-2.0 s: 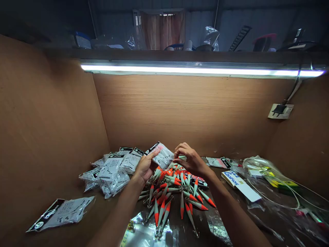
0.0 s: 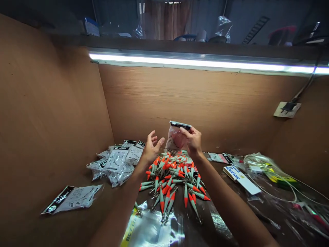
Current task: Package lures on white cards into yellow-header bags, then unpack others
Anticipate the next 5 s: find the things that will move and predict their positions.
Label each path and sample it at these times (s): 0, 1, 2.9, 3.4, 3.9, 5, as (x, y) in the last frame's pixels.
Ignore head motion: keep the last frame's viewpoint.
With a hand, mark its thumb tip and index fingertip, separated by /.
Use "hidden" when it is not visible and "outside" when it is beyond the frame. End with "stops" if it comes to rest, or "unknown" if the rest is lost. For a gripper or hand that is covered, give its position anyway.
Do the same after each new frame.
black-header packet of pink and white lures: (177, 137) hidden (135, 155) stops
black-header packet of pink and white lures: (220, 158) (220, 158) (168, 148) (172, 144) (180, 130) (167, 143)
left hand: (163, 138)/(154, 132) (150, 139)/(138, 126) (168, 144)/(169, 145) (174, 148)/(168, 138) (159, 137)/(151, 131) (166, 144)/(158, 132)
right hand: (179, 131)/(177, 130) (229, 155)/(232, 157) (181, 164)/(179, 163) (177, 138)/(174, 136) (183, 126)/(182, 126) (178, 136)/(177, 137)

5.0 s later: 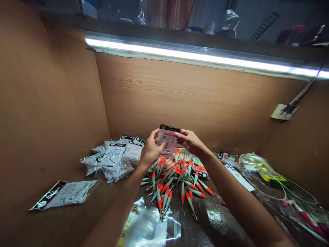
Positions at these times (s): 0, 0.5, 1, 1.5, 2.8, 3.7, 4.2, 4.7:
black-header packet of pink and white lures: (168, 139) (136, 149) stops
black-header packet of pink and white lures: (198, 169) (195, 163) (198, 149) (166, 139) (173, 140) (177, 137) (180, 131) (188, 127)
left hand: (165, 140)/(157, 128) (145, 136)/(127, 122) (178, 155)/(174, 131) (170, 139)/(172, 138) (176, 146)/(172, 137) (164, 137)/(154, 128) (173, 150)/(169, 144) (165, 147)/(164, 142)
right hand: (178, 133)/(176, 133) (204, 173)/(210, 174) (201, 142)/(203, 145) (180, 148)/(181, 148) (175, 132)/(173, 129) (181, 126)/(182, 128) (186, 124)/(186, 123) (192, 123)/(192, 124)

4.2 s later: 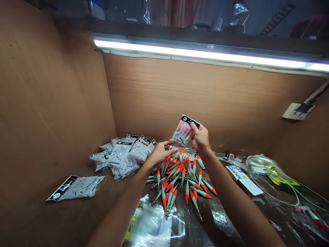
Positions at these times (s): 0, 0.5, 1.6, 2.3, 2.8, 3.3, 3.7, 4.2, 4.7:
black-header packet of pink and white lures: (185, 130) (193, 126) (184, 132) (187, 129) (152, 136) (140, 147) stops
black-header packet of pink and white lures: hidden hidden hidden hidden hidden (195, 153) (195, 135) (172, 140) (172, 146)
left hand: (177, 149)/(173, 143) (169, 146)/(169, 141) (183, 148)/(182, 150) (165, 136)/(163, 131) (151, 139)/(146, 127) (148, 136)/(135, 123) (165, 133)/(168, 140) (174, 141)/(172, 139) (173, 141)/(173, 142)
right hand: (191, 123)/(190, 122) (197, 122)/(197, 123) (195, 125)/(194, 126) (190, 123)/(191, 126) (190, 141)/(191, 144) (195, 152)/(196, 151) (202, 133)/(199, 133) (190, 148)/(186, 145) (187, 155)/(186, 154)

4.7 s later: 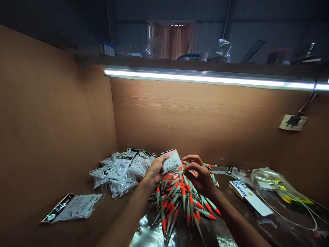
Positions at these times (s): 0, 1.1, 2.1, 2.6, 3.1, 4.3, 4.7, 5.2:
black-header packet of pink and white lures: (171, 161) (177, 154) (141, 156) (137, 161) stops
black-header packet of pink and white lures: (194, 167) (194, 167) (194, 167) (195, 158) (171, 155) (164, 155) (160, 148) (175, 157)
left hand: (172, 155)/(173, 157) (180, 160)/(175, 152) (144, 151)/(132, 140) (163, 151)/(159, 140) (173, 159)/(171, 155) (166, 151)/(168, 151) (162, 147)/(162, 146) (165, 149)/(162, 144)
right hand: (187, 170)/(186, 169) (181, 144)/(181, 143) (193, 159)/(194, 158) (198, 154)/(199, 156) (175, 152)/(175, 154) (174, 165)/(172, 166) (197, 142)/(192, 139) (184, 141)/(183, 144)

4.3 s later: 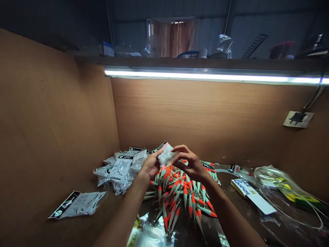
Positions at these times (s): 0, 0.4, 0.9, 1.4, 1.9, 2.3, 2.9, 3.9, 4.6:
black-header packet of pink and white lures: (164, 154) (160, 147) (176, 155) (186, 140) (162, 148) (149, 159) stops
stack of black-header lure packets: (211, 172) (211, 172) (211, 172) (211, 172) (211, 172) (211, 172) (213, 171) (204, 158) (183, 157)
left hand: (166, 149)/(169, 149) (162, 145)/(162, 145) (165, 148)/(163, 143) (167, 150)/(164, 143) (162, 151)/(157, 140) (156, 147)/(144, 133) (161, 146)/(152, 132) (185, 164)/(185, 158) (187, 166)/(186, 160)
right hand: (174, 164)/(172, 165) (197, 141)/(192, 137) (184, 139)/(183, 142) (190, 132)/(188, 133) (194, 152)/(195, 155) (217, 178)/(220, 177) (211, 167)/(214, 167) (200, 157)/(201, 159) (185, 165)/(180, 161)

